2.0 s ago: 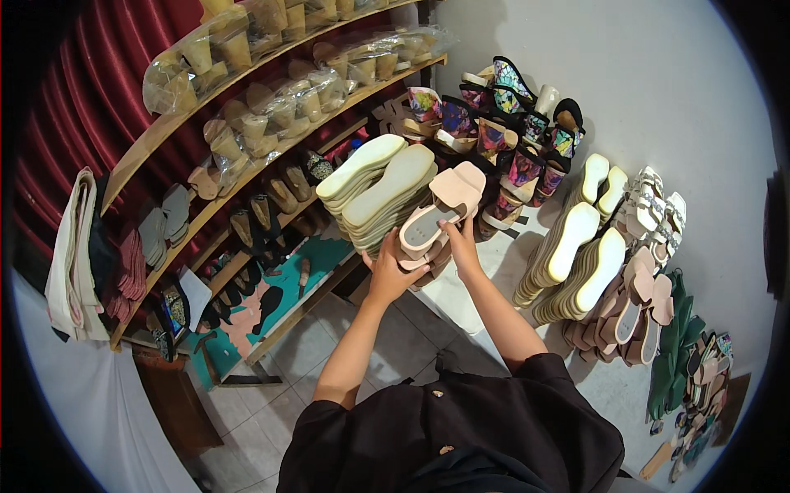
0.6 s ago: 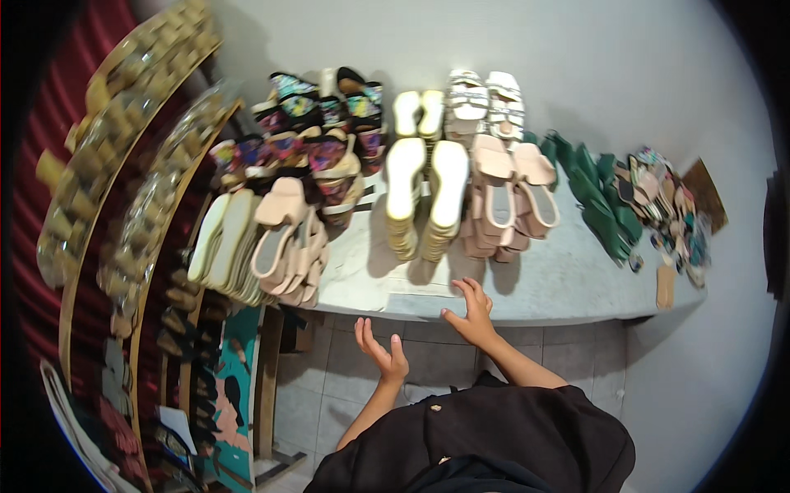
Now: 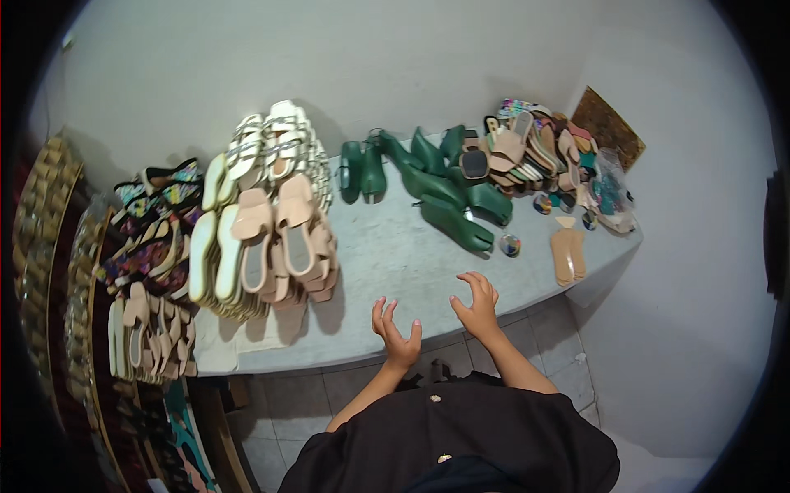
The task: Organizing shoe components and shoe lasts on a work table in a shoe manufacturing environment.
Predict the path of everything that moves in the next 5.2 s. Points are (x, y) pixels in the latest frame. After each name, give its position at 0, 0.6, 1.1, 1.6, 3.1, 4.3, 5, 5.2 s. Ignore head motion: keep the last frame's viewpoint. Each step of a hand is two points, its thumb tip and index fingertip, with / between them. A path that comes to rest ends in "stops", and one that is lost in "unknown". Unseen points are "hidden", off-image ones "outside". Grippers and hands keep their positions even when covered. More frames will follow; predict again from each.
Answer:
pink slide sandal: (474, 157) (474, 157) (476, 148) (443, 160) (409, 305) hidden hidden hidden
pink slide sandal: (511, 142) (511, 142) (511, 145) (511, 156) (448, 293) (415, 288) (417, 292) (415, 294)
left hand: (414, 324)/(391, 304) (470, 216)/(461, 189) (473, 182)/(475, 165) (401, 177)/(402, 176) (398, 317)/(382, 287) (418, 323)/(392, 311) (408, 308)/(383, 295) (408, 309)/(383, 296)
right hand: (451, 302)/(459, 280) (505, 213)/(510, 193) (510, 161)/(518, 143) (526, 151)/(530, 148) (463, 281)/(458, 277) (436, 296)/(438, 270) (434, 300)/(441, 279) (425, 318)/(434, 303)

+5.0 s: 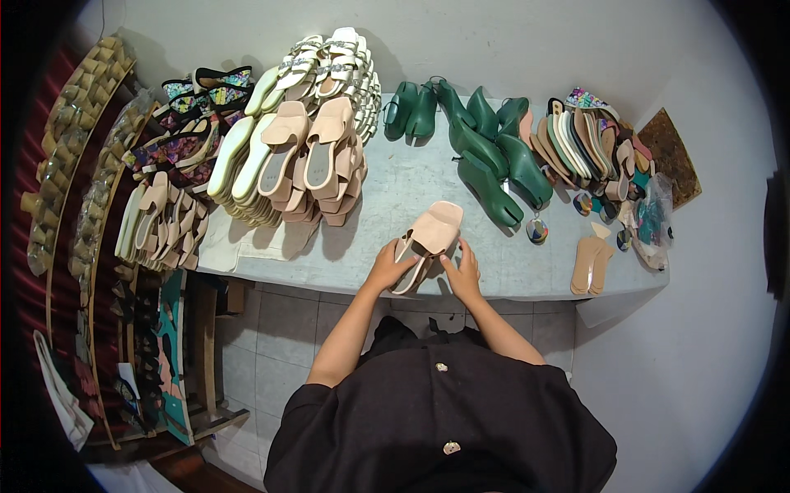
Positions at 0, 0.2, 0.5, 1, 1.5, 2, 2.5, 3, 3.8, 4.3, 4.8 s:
pink slide sandal: (427, 244) (425, 246) (423, 244) (429, 251) (394, 272) (263, 295) (208, 277) (203, 250) (204, 239) stops
left hand: (413, 258)/(394, 237) (414, 259)/(394, 239) (414, 256)/(396, 244) (421, 266)/(405, 257) (395, 292)/(381, 283) (286, 311)/(282, 307) (229, 289)/(224, 281) (217, 262)/(218, 261) (240, 283)/(219, 269) (232, 279)/(220, 265) (231, 285)/(210, 286)
right hand: (441, 258)/(455, 240) (426, 273)/(442, 262) (415, 279)/(425, 276) (418, 283)/(433, 278) (399, 306)/(411, 291) (294, 322)/(303, 305) (233, 300)/(240, 289) (224, 270)/(235, 263) (227, 262)/(243, 253) (215, 259)/(236, 253) (228, 273)/(242, 258)

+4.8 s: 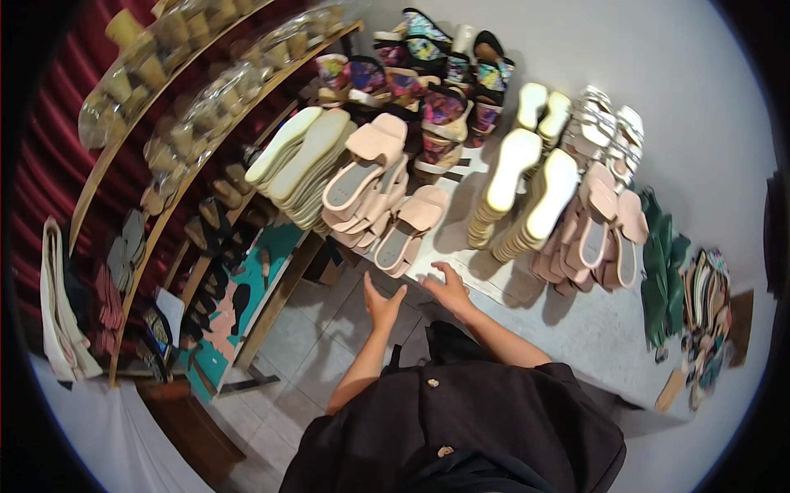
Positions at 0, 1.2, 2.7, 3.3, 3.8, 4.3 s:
pink slide sandal: (719, 327) (719, 327) (716, 329) (731, 339) (709, 367) (702, 377)
left hand: (404, 289)/(366, 275) (610, 370)/(616, 361) (664, 359)/(666, 351) (667, 361)/(670, 352) (682, 371)/(704, 345) (672, 390)/(681, 362)
right hand: (421, 282)/(434, 268) (633, 366)/(636, 360) (694, 343)/(699, 343) (711, 360)/(713, 352) (693, 385)/(696, 367) (692, 389)/(695, 370)

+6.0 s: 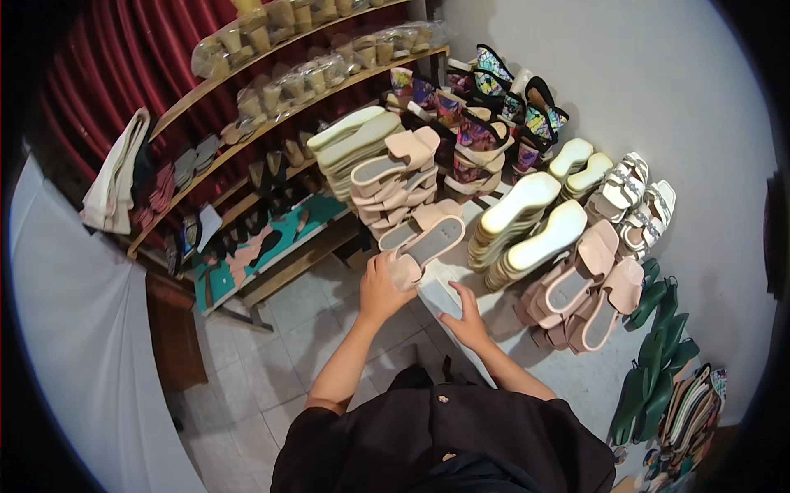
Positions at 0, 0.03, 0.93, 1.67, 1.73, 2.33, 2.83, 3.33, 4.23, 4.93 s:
pink slide sandal: (426, 249) (423, 239) (420, 214) (417, 220) stops
green plastic shoe last: (628, 407) (628, 407) (628, 407) (628, 407) (628, 407) (628, 407) (628, 407) (624, 410) (607, 415) (592, 383)
left hand: (413, 293)/(390, 258) (411, 282)/(389, 246) (407, 255)/(391, 219) (449, 288)/(445, 258) (455, 294)/(451, 264) (522, 416)/(536, 395) (555, 442)/(580, 426) (615, 388)/(643, 379) (586, 416)/(600, 396) (580, 398)/(575, 380)
right hand: (441, 318)/(453, 284) (437, 311)/(449, 279) (425, 268)/(437, 253) (465, 304)/(482, 292) (474, 316)/(491, 305) (543, 452)/(561, 452) (556, 478)/(571, 476) (599, 466)/(612, 461) (626, 437)/(634, 429) (625, 427)/(654, 411)

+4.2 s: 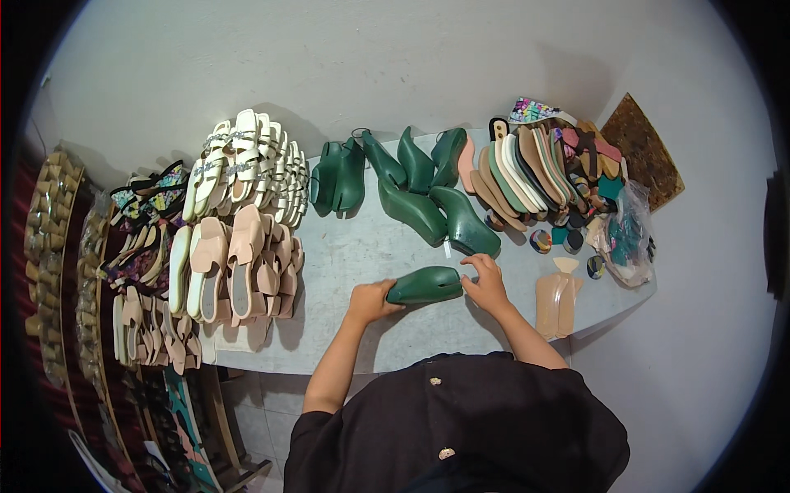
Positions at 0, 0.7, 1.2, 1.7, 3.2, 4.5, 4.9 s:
green plastic shoe last: (423, 286) (368, 288) (376, 274) (387, 264) (388, 268) (390, 281) (390, 281)
green plastic shoe last: (465, 222) (459, 220) (461, 216) (457, 266) (423, 265) stops
left hand: (402, 310)/(395, 283) (374, 307)/(358, 299) (383, 299)/(362, 286) (397, 287)/(376, 273) (402, 300)/(378, 274) (367, 187)/(346, 160) (360, 180)/(335, 165)
right hand: (463, 281)/(464, 266) (468, 265)/(476, 225) (466, 258)/(476, 220) (463, 281)/(462, 271) (430, 304)/(445, 274) (426, 303)/(428, 267) (428, 305)/(428, 270)

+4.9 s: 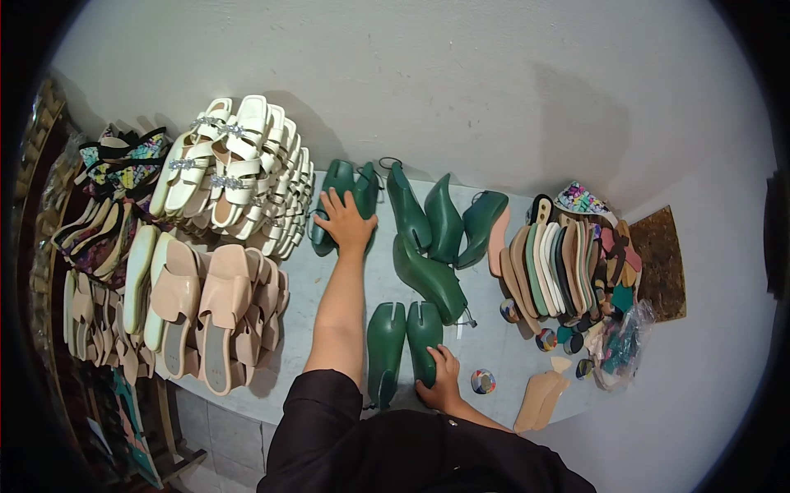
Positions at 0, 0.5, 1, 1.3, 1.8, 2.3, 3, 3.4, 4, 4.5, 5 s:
green plastic shoe last: (385, 350) (385, 350) (385, 336) (369, 343) (373, 366) (363, 377) (357, 371) (370, 355) (399, 361) (428, 358) (419, 309)
green plastic shoe last: (425, 343) (424, 344) (423, 338) (407, 338) (402, 339) (402, 339) (357, 308) (361, 302) (361, 302) (374, 297) (359, 314)
left hand: (373, 219)/(349, 193) (366, 235)/(344, 210) (397, 369)/(370, 337) (393, 369)/(360, 348) (358, 373)/(377, 345) (360, 392)/(357, 363) (330, 394)/(329, 357) (352, 375)/(341, 346) (345, 343)/(335, 315) (355, 312)/(362, 276) (358, 341)/(337, 314)
right hand: (420, 383)/(430, 350) (419, 381)/(428, 348) (417, 379)/(441, 345) (412, 377)/(429, 340) (424, 370)/(426, 337) (425, 369)/(428, 337) (393, 333)/(396, 308) (382, 369)/(419, 351) (386, 364)/(420, 347) (435, 366)/(434, 348) (423, 302)/(426, 286)

